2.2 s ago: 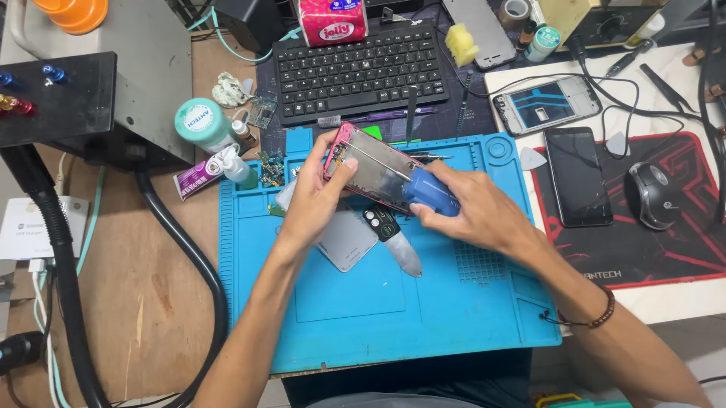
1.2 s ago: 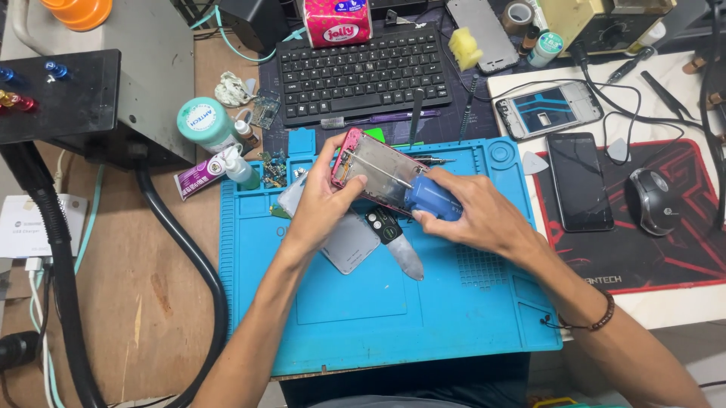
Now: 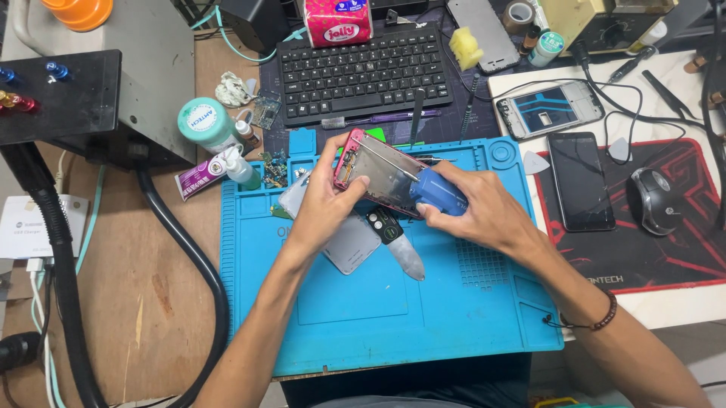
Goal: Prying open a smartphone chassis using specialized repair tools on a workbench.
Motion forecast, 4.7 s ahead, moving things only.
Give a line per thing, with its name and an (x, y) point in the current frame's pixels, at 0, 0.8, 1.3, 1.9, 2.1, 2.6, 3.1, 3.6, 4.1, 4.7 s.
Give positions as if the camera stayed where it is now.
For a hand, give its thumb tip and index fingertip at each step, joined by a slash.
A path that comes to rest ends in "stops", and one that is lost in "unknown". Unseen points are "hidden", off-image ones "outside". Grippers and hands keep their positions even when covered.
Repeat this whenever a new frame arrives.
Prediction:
pink smartphone chassis: (382, 173) (383, 174) (380, 174) (379, 174) (379, 175) (379, 175) (380, 177) (321, 131) (343, 148) (358, 156)
blue rotary tool with metal rod: (437, 193) (438, 192) (441, 190) (444, 193) (442, 194) (445, 190) (445, 190) (497, 157) (435, 200) (441, 192)
left hand: (368, 180)/(363, 135) (369, 181)/(364, 136) (363, 181)/(359, 139) (362, 181)/(360, 140) (362, 181)/(358, 140) (362, 182)/(359, 140) (369, 176)/(360, 143) (304, 142)/(298, 133) (311, 132)/(363, 133) (333, 150)/(358, 129)
right hand: (416, 211)/(422, 185) (418, 210)/(424, 186) (422, 209)/(430, 186) (423, 213)/(429, 187) (423, 214)/(427, 189) (425, 210)/(431, 184) (426, 208)/(431, 181) (481, 164)/(484, 137) (420, 219)/(418, 180) (423, 214)/(426, 177)

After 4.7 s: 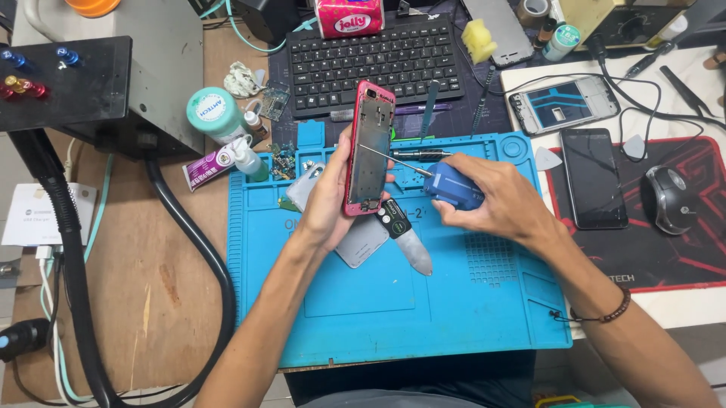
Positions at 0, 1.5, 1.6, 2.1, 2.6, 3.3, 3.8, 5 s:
pink smartphone chassis: (370, 148) (367, 150) (363, 147) (353, 144) (319, 138) (291, 133) (300, 135) (310, 136)
blue rotary tool with metal rod: (453, 187) (451, 196) (450, 198) (445, 203) (432, 213) (430, 218) (431, 218) (429, 212)
left hand: (345, 141)/(370, 121) (346, 142)/(365, 119) (341, 140)/(359, 115) (332, 144)/(341, 117) (291, 147)/(320, 116) (262, 145)/(298, 114) (271, 144)/(306, 115) (291, 149)/(298, 118)
right hand: (434, 208)/(438, 171) (433, 215)/(436, 185) (433, 218)/(434, 186) (429, 222)/(430, 192) (418, 234)/(417, 203) (416, 241)/(416, 207) (418, 241)/(417, 208) (415, 233)/(414, 202)

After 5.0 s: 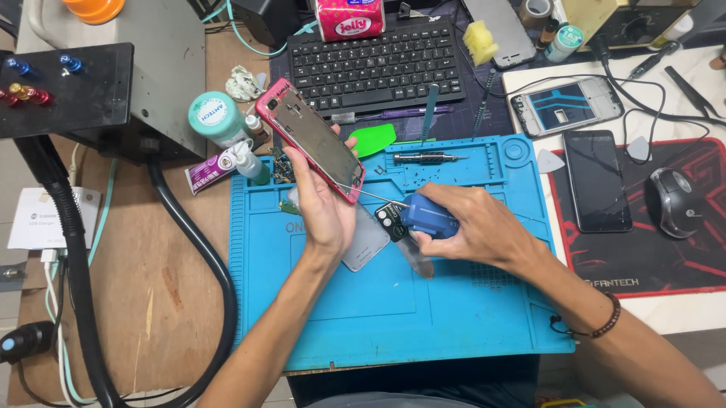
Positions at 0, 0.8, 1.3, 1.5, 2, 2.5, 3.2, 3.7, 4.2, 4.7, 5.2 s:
pink smartphone chassis: (310, 141) (321, 144) (337, 147) (336, 145) (337, 146) (334, 146) (329, 142) (330, 144) (327, 143) (336, 145) (348, 147)
left hand: (290, 154)/(298, 123) (305, 158)/(306, 128) (322, 163)/(327, 131) (320, 162)/(325, 131) (321, 161)/(325, 131) (319, 159)/(328, 129) (309, 154)/(314, 122) (313, 156)/(317, 123) (308, 154)/(311, 123) (316, 158)/(324, 125) (317, 163)/(337, 124)
right hand: (415, 238)/(414, 206) (416, 236)/(415, 202) (414, 232)/(416, 197) (416, 233)/(417, 197) (413, 232)/(416, 194) (413, 233)/(416, 198) (415, 234)/(417, 197) (415, 237)/(416, 200) (414, 238)/(415, 200) (415, 234)/(416, 196) (416, 224)/(419, 187)

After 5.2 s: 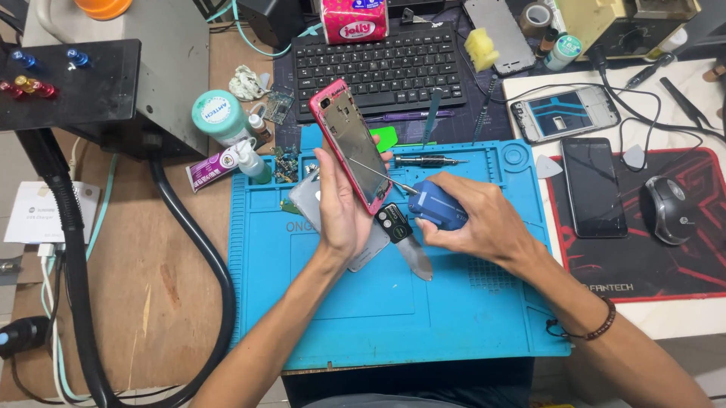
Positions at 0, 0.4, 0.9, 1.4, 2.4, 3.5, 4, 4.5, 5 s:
pink smartphone chassis: (351, 146) (348, 146) (384, 169) (420, 213) (494, 215) (402, 182) (378, 182) stops
blue rotary tool with metal rod: (437, 206) (436, 210) (459, 203) (462, 218) (533, 206) (479, 178) (447, 197) (439, 205) (443, 204)
left hand: (321, 161)/(340, 124) (319, 158)/(338, 120) (390, 177)/(376, 131) (400, 184)/(401, 148) (300, 111)/(300, 115) (361, 164)/(428, 184) (398, 167)/(383, 142) (399, 164)/(386, 133) (394, 164)/(384, 144)
right hand: (416, 224)/(420, 187) (419, 228)/(421, 191) (442, 204)/(430, 181) (449, 214)/(419, 202) (518, 209)/(494, 197) (468, 197)/(450, 163) (426, 214)/(431, 180) (420, 220)/(422, 187) (423, 219)/(426, 185)

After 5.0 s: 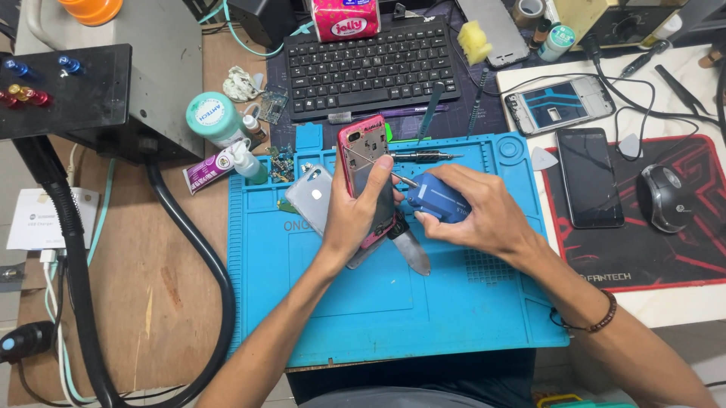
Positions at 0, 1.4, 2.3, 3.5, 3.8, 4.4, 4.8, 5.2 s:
pink smartphone chassis: (368, 181) (358, 163) (352, 160) (363, 178) (354, 164) (336, 152) (334, 151) (365, 168)
blue rotary tool with metal rod: (438, 199) (438, 201) (434, 206) (441, 200) (437, 203) (430, 213) (426, 213) (443, 195)
left hand: (388, 161)/(377, 141) (388, 163)/(356, 129) (381, 155)/(353, 129) (386, 158)/(378, 140) (382, 154)/(357, 128) (364, 153)/(333, 128) (363, 152)/(331, 129) (395, 172)/(372, 140)
right hand: (419, 215)/(421, 181) (419, 215)/(422, 181) (414, 222)/(416, 185) (422, 217)/(425, 179) (417, 220)/(418, 183) (409, 231)/(410, 191) (407, 231)/(407, 190) (424, 209)/(425, 176)

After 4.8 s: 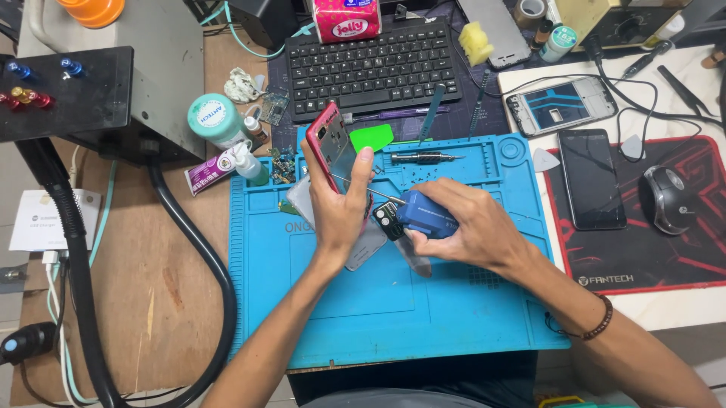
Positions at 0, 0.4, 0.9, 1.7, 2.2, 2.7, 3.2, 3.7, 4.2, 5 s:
pink smartphone chassis: (336, 153) (366, 170) (400, 211) (430, 223) (449, 217) (467, 212) (471, 215) (476, 225) (491, 234) (493, 210)
blue rotary tool with metal rod: (428, 215) (444, 197) (456, 222) (466, 214) (484, 206) (501, 204) (505, 206) (512, 214) (529, 222) (534, 201)
left hand: (364, 154)/(333, 131) (397, 175)/(373, 142) (365, 160)/(408, 169) (363, 152)/(363, 154) (371, 155)/(370, 157) (380, 150)/(381, 153) (395, 175)/(390, 167) (393, 198)/(391, 198) (405, 220)/(394, 220) (417, 175)/(419, 167)
right hand: (409, 233)/(408, 193) (425, 211)/(426, 178) (447, 211)/(416, 209) (443, 214)/(432, 215) (462, 206)/(440, 184) (481, 204)/(455, 178) (483, 211)/(461, 186) (492, 223)/(466, 201) (512, 240)/(497, 232) (509, 211)/(499, 202)

